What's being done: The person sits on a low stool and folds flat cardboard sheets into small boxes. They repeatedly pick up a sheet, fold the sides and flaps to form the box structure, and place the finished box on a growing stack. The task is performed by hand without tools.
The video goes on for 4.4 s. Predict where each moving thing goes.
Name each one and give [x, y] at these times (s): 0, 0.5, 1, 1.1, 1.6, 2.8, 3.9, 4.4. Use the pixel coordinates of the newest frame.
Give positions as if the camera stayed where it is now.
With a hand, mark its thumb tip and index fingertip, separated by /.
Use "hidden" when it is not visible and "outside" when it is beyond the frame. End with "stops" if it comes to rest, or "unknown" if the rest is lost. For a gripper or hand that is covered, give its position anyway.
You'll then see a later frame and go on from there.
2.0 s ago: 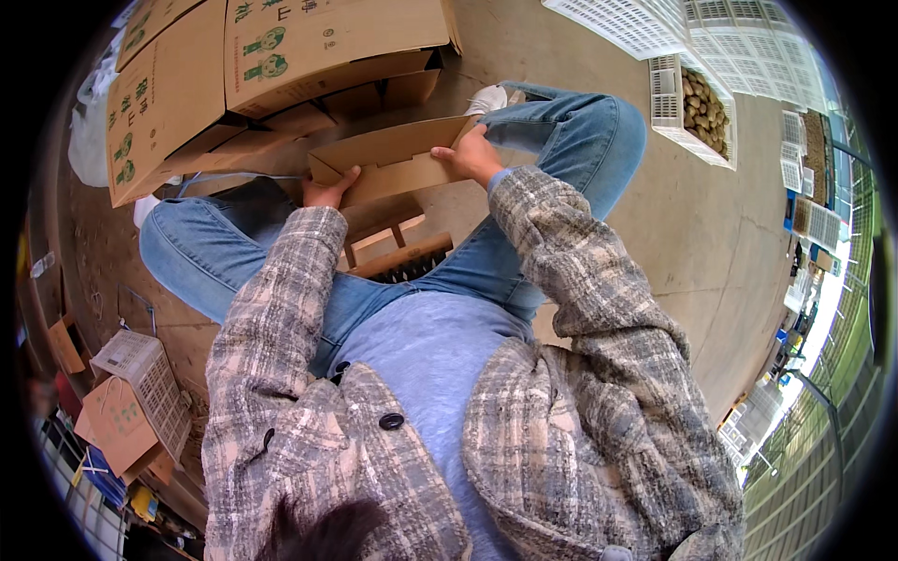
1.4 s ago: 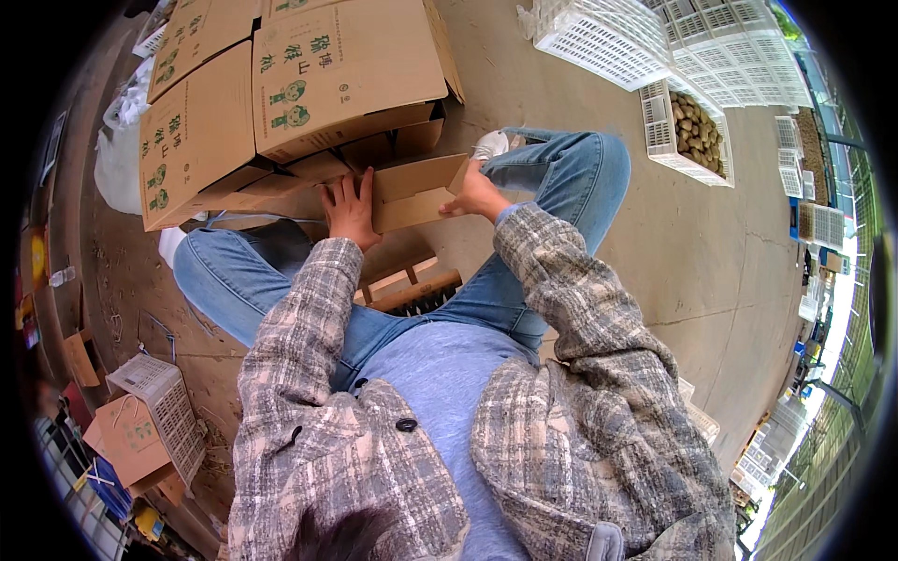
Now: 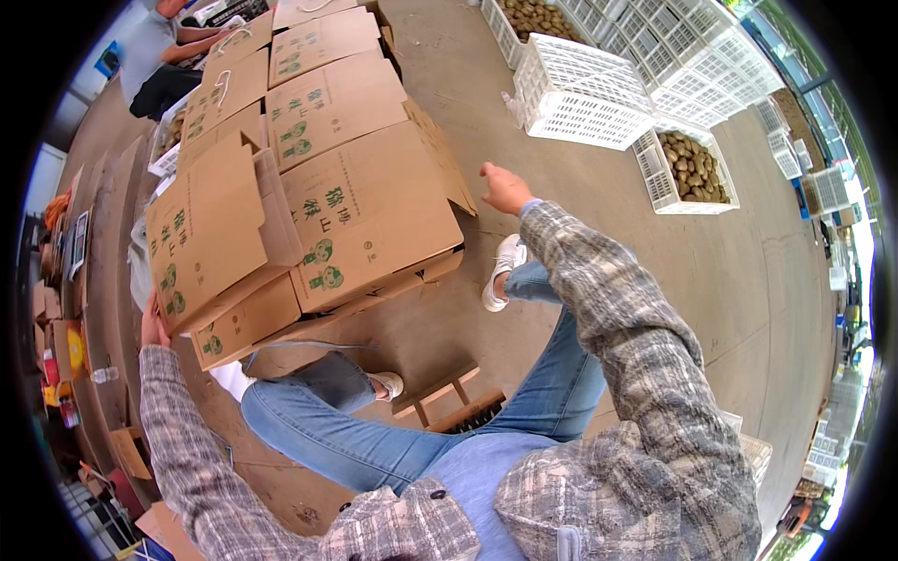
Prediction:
brown foldable cardboard box with green print: [442, 157] [430, 134] [563, 236] [546, 300] [483, 323] [437, 353] [401, 277] [415, 241]
left hand: [146, 298]/[156, 290] [173, 367]/[158, 354] [525, 347]/[495, 285] [552, 356]/[517, 294] [448, 365]/[445, 345] [404, 321]/[393, 320] [257, 306]/[269, 302] [323, 368]/[334, 365]
right hand: [473, 191]/[475, 175] [463, 177]/[466, 171] [606, 178]/[592, 192] [600, 231]/[581, 241] [482, 318]/[475, 331] [466, 337]/[476, 366] [581, 260]/[583, 251] [629, 268]/[598, 251]

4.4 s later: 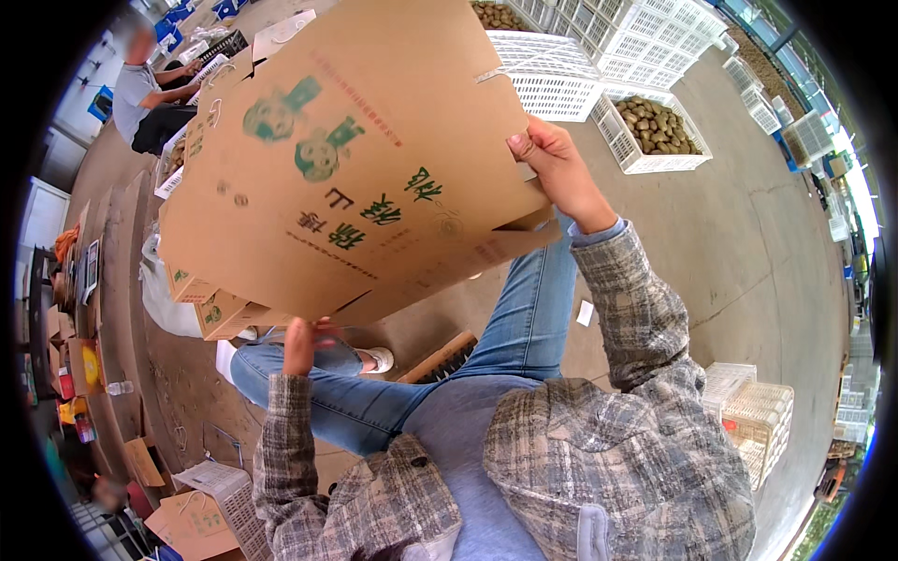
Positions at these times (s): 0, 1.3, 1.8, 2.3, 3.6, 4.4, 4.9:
brown foldable cardboard box with green print: [358, 175] [393, 297] [387, 296] [392, 290] [395, 293] [394, 300] [401, 299]
left hand: [305, 319]/[317, 320] [420, 322]/[425, 312] [402, 296]/[398, 287] [400, 287]/[381, 276] [396, 306]/[383, 288] [366, 320]/[340, 297] [368, 313]/[334, 299]
right hand: [506, 136]/[482, 135] [354, 274]/[356, 273] [358, 284]/[359, 277] [429, 245]/[436, 239] [420, 271]/[444, 238] [422, 281]/[441, 241] [426, 284]/[448, 246]

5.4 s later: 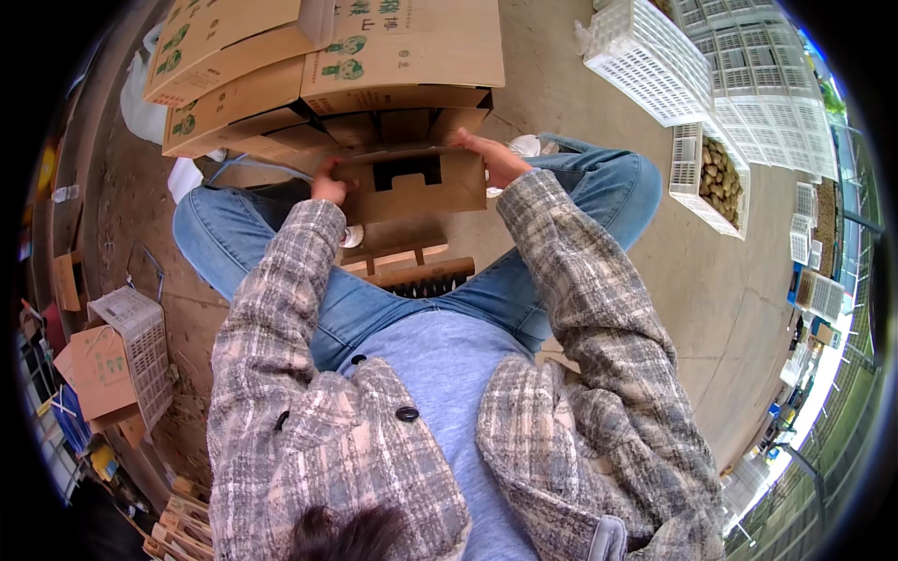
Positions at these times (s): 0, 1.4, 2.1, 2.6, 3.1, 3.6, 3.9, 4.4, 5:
brown foldable cardboard box with green print: [407, 182] [410, 189] [409, 200] [414, 195] [404, 136] outside [441, 9] [432, 14] [432, 14]
left hand: [356, 178]/[349, 161] [383, 179]/[356, 157] [385, 208]/[350, 164] [394, 236]/[396, 152] [320, 185]/[307, 100] outside [264, 143]/[274, 101] [229, 259]/[230, 247] [204, 220]/[211, 217]
right hand: [459, 135]/[448, 143] [439, 180]/[454, 155] [442, 199]/[444, 167] [432, 178]/[444, 161] [605, 97]/[581, 94] [626, 85]/[620, 57] [560, 37]/[553, 24] [626, 33]/[624, 30] [406, 51]/[397, 42]

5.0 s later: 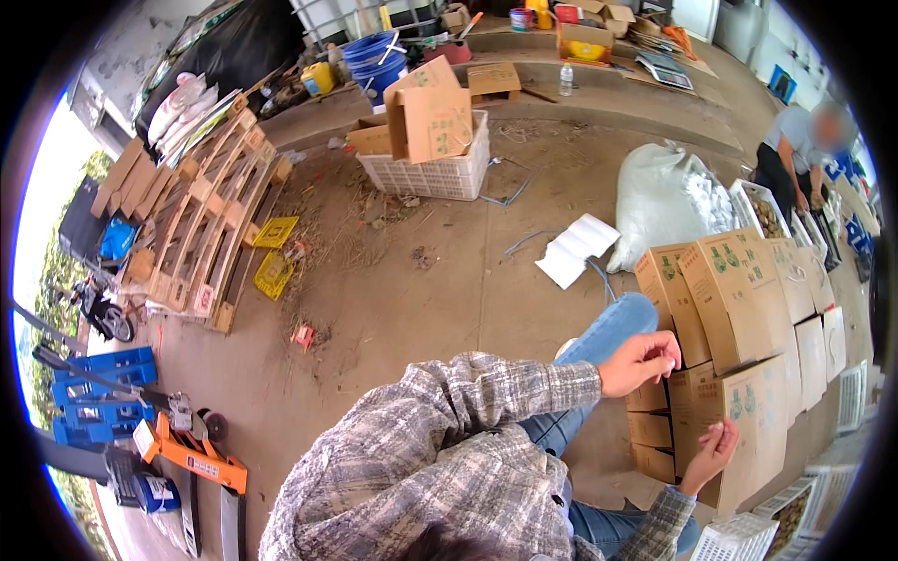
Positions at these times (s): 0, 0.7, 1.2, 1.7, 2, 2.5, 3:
left hand: [672, 364]/[672, 367] [722, 445]/[735, 428] [750, 435]/[760, 414] [743, 337]/[744, 314] [744, 373]/[743, 353] [811, 407]/[808, 399] [815, 391]/[810, 392]
right hand: [721, 425]/[725, 417] [750, 419]/[757, 413] [752, 444]/[760, 440] [797, 509]/[793, 509] [809, 520]/[805, 520] unknown

